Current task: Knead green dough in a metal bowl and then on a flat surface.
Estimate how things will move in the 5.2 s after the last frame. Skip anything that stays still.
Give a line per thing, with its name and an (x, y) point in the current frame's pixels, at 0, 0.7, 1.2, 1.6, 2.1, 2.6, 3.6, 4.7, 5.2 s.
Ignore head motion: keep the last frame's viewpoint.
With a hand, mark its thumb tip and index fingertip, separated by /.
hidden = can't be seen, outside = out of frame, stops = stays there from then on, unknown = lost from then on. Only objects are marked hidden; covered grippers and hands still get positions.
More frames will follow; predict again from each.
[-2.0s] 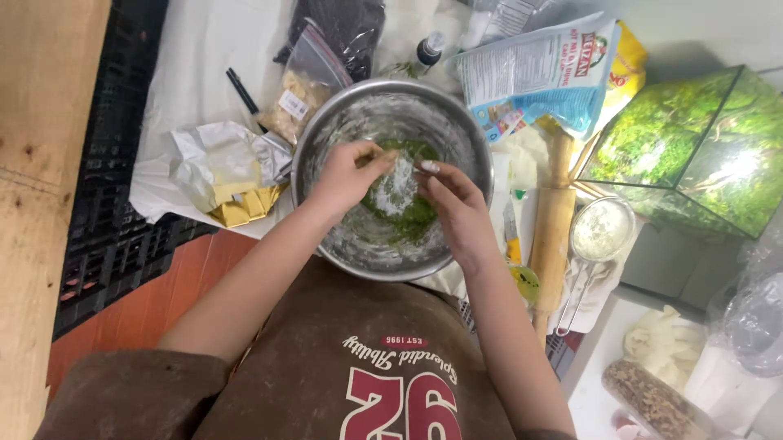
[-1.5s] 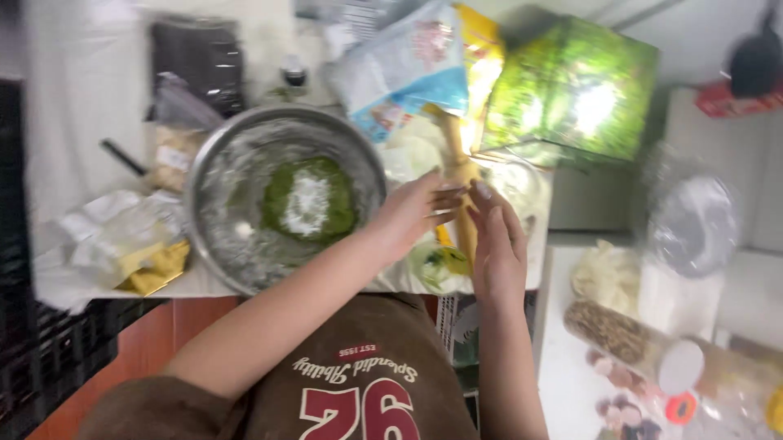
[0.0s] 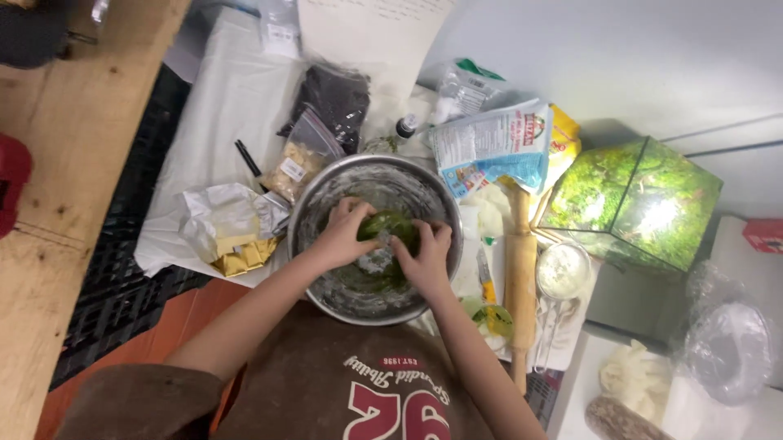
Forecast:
green dough: (384, 244) (384, 255) (444, 272) (603, 323) (611, 329) (607, 327) (611, 327) (596, 331) (534, 309)
left hand: (380, 245)/(370, 216) (379, 227)/(366, 222) (462, 235)/(451, 230) (576, 251)/(557, 237) (596, 348)/(581, 346) (595, 336)/(592, 347) (591, 334)/(597, 295) (564, 273)/(569, 292) (523, 283)/(517, 268)
right hand: (395, 240)/(416, 221) (417, 230)/(412, 227) (508, 260)/(465, 241) (653, 338)/(628, 302) (644, 347)/(637, 342) (638, 335)/(633, 347) (635, 343)/(637, 340) (658, 356)/(636, 325) (609, 331)/(573, 306)

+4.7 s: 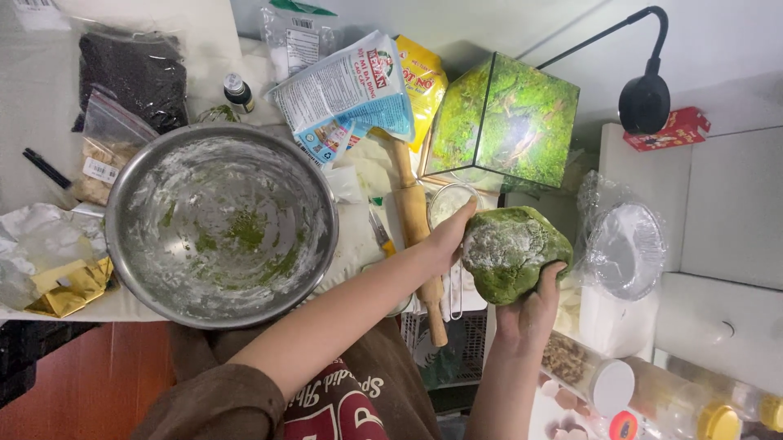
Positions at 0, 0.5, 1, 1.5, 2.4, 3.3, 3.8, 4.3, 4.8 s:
green dough: (514, 253) (437, 252) (285, 245) (507, 250) (296, 256) (267, 255) stops
yellow baking powder packet: (421, 83) (421, 83) (421, 83) (421, 83) (421, 83) (437, 73) (449, 68) (411, 83) (228, 199)
left hand: (475, 203)/(488, 221) (410, 229)/(410, 213) (280, 266)/(239, 210) (469, 241)/(472, 198) (262, 228)/(258, 211) (283, 220)/(271, 205) (252, 210)/(257, 201) (278, 215)/(268, 179) (205, 205)/(205, 183)
right hand: (565, 263)/(544, 237) (515, 251)/(483, 235) (330, 229)/(314, 209) (516, 254)/(549, 239) (345, 244)/(337, 219) (443, 96)/(453, 69) (462, 85)/(470, 73) (445, 102)/(463, 98) (321, 199)/(311, 188)

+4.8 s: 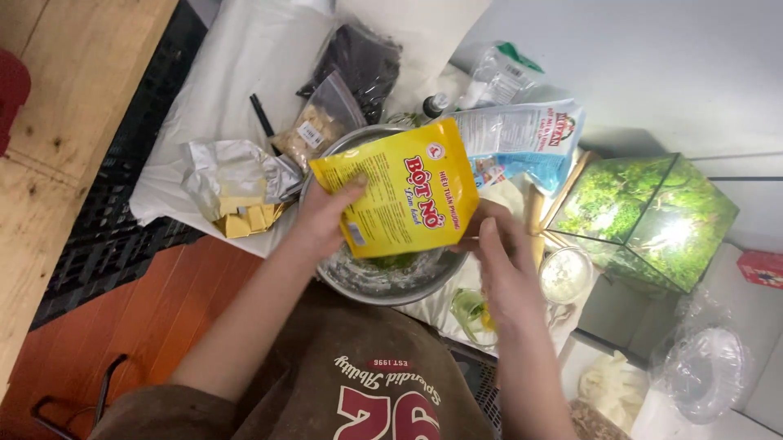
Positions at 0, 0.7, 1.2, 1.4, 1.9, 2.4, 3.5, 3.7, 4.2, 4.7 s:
yellow baking powder packet: (399, 189) (404, 186) (405, 186) (397, 184) (327, 172) (332, 162) (400, 194) (410, 196) (421, 194) (434, 193)
left hand: (363, 182)/(364, 162) (404, 180)/(398, 169) (401, 171)/(389, 163) (380, 164)/(375, 155) (277, 164)/(285, 148) (285, 158)/(301, 147) (404, 188)/(390, 174) (420, 191)/(400, 176) (434, 201)/(404, 184) (437, 198)/(398, 184)
right hand: (483, 224)/(469, 209) (453, 200)/(428, 184) (454, 196)/(429, 180) (457, 196)/(431, 181) (463, 207)/(429, 195) (466, 206)/(430, 192) (454, 197)/(425, 179) (445, 196)/(417, 178) (438, 196)/(412, 181) (438, 199)/(410, 181)

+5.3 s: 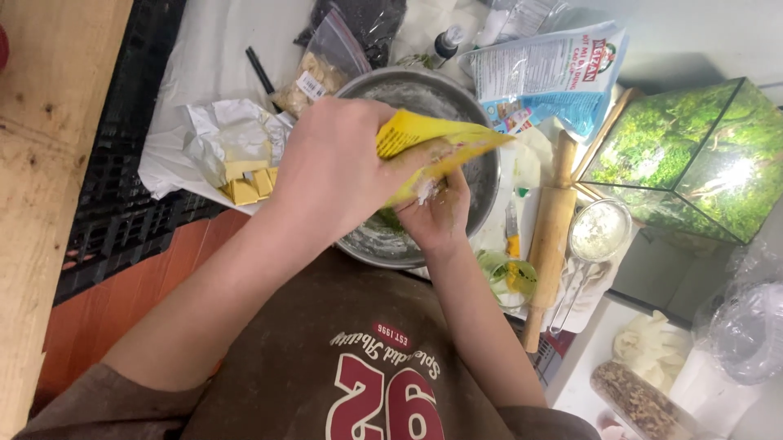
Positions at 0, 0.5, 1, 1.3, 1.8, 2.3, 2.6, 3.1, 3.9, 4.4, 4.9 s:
yellow baking powder packet: (428, 149) (438, 144) (435, 146) (445, 156) (433, 151) (425, 166) (447, 165) (445, 174) (454, 184) (426, 197) (436, 193)
left hand: (441, 157)/(399, 141) (443, 158)/(408, 144) (442, 164)/(418, 150) (442, 166)/(426, 153) (425, 169)/(417, 144) (424, 176)/(414, 149) (438, 186)/(435, 162) (439, 191)/(438, 168) (436, 193)/(435, 177) (402, 203)/(436, 151) (399, 203)/(416, 172)
right hand: (448, 153)/(417, 134) (447, 151)/(415, 133) (444, 153)/(415, 140) (443, 156)/(419, 144) (449, 150)/(418, 133) (449, 155)/(421, 137) (454, 153)/(426, 147) (452, 153)/(421, 147) (444, 157)/(416, 148) (441, 159)/(421, 146) (442, 157)/(426, 146)

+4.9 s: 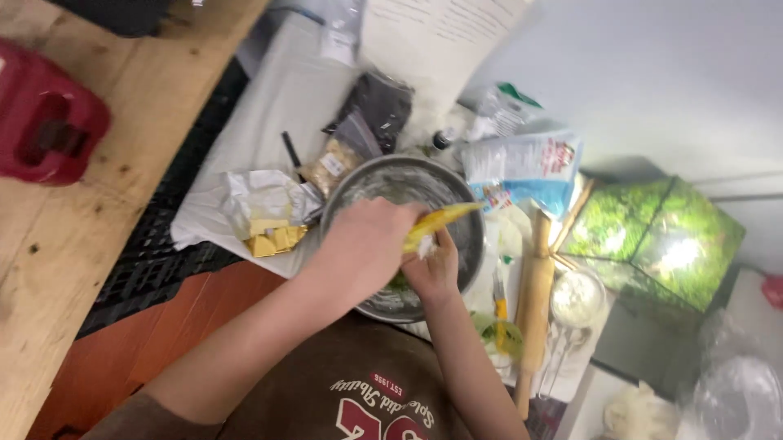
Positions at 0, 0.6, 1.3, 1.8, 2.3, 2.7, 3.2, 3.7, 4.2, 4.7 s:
green dough: (396, 281) (396, 281) (396, 281) (396, 281) (396, 281) (396, 281) (396, 281) (385, 251) (378, 250) (386, 245)
yellow baking powder packet: (431, 224) (445, 214) (366, 190) (297, 86) (328, 72) (326, 74) (310, 78) stops
left hand: (403, 241)/(417, 219) (403, 227)/(418, 206) (353, 218)/(358, 190) (304, 129)/(303, 116) (334, 113)/(301, 89) (326, 113)/(308, 98) (323, 130)/(317, 112) (396, 221)/(407, 203) (404, 237)/(402, 218) (382, 231)/(393, 220)
right hand: (439, 222)/(425, 211) (439, 219)/(423, 207) (450, 226)/(431, 214) (460, 241)/(442, 223) (465, 240)/(434, 223) (424, 227)/(400, 198) (414, 229)/(420, 209) (437, 219)/(422, 217) (394, 256)/(413, 225) (411, 244)/(413, 224)

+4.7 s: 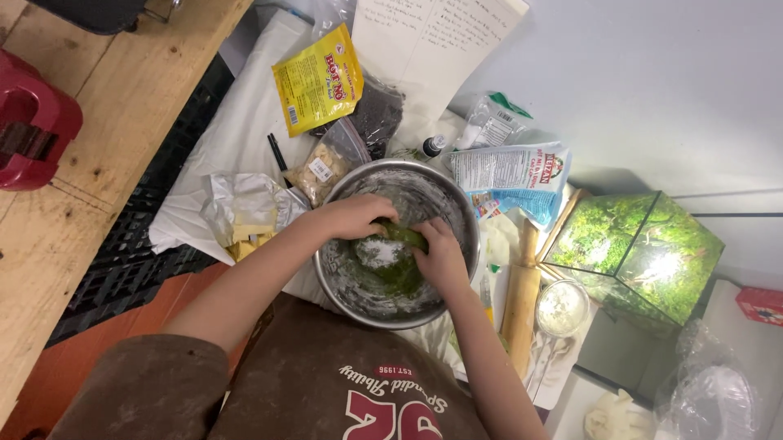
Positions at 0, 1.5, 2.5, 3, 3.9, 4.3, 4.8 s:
green dough: (390, 255) (380, 270) (380, 251) (383, 253) (394, 265) (387, 267) (393, 258)
left hand: (381, 238)/(392, 227) (367, 272)/(373, 253) (390, 220)/(389, 226) (374, 260)/(380, 214) (390, 275)/(390, 253) (381, 271)/(391, 233) (377, 255)/(392, 234)
right hand: (411, 252)/(413, 231) (390, 274)/(396, 252) (401, 242)/(404, 232) (388, 259)/(392, 218) (405, 280)/(418, 254) (404, 278)/(407, 252) (399, 266)/(409, 223)

